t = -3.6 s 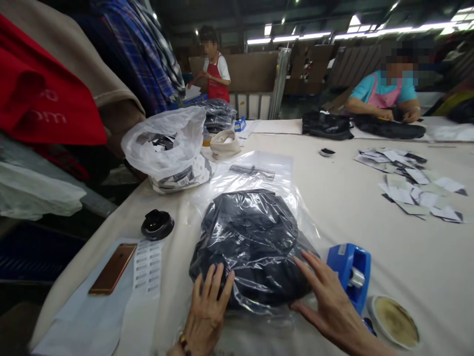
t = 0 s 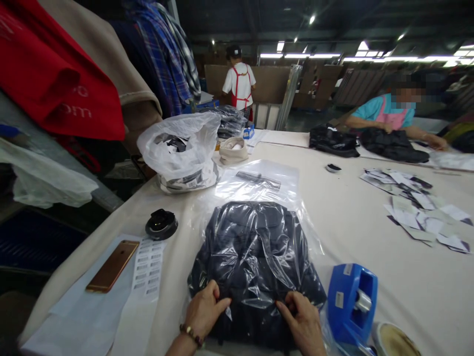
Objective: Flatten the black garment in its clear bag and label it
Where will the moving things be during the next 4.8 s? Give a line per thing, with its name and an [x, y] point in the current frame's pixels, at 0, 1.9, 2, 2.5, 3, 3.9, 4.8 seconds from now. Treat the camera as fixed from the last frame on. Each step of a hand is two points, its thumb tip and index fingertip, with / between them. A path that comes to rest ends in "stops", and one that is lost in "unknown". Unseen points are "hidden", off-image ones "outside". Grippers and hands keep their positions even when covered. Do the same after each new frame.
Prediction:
black garment in clear bag: [255, 271] [259, 260] stops
strip of barcode labels: [144, 295] [146, 300] [148, 297] [152, 277] [159, 279] [148, 277] [148, 277]
small barcode sticker: hidden hidden hidden hidden hidden [205, 271] [244, 225]
left hand: [225, 301]/[218, 303] [146, 302]/[149, 296] [147, 299]/[152, 290] [149, 281]/[157, 268] [154, 282]/[161, 272] [204, 262]/[201, 271] [243, 223]/[241, 227]
right hand: [277, 302]/[285, 307] [254, 269]/[253, 252] [222, 279]/[218, 264] [155, 272]/[158, 265] [158, 262]/[159, 265] [211, 270]/[208, 258] [245, 267]/[238, 246]

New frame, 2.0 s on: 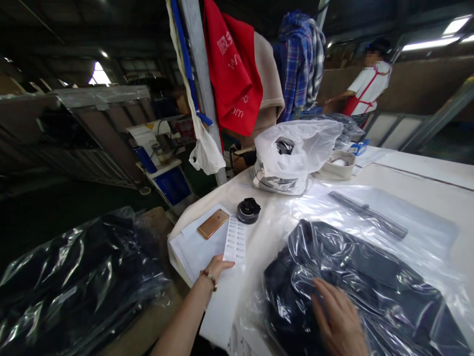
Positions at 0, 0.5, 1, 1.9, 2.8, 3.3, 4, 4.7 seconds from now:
strip of barcode labels: [232, 262] [236, 248] [239, 253] [230, 245] stops
small barcode sticker: hidden hidden hidden [308, 283] [347, 260] [354, 270] [351, 270] [347, 269]
left hand: [237, 265]/[238, 260] [243, 252]/[246, 244] [244, 255]/[246, 249] [310, 274]/[299, 279] [347, 257]/[342, 259] [352, 267]/[349, 267] [348, 264]/[346, 266] [344, 267]/[346, 268]
right hand: [314, 302]/[311, 283] [244, 248]/[244, 243] [249, 241]/[246, 243] [314, 286]/[315, 273] [343, 311]/[330, 277] [343, 311]/[329, 278] [342, 308]/[330, 276] [342, 306]/[331, 274]

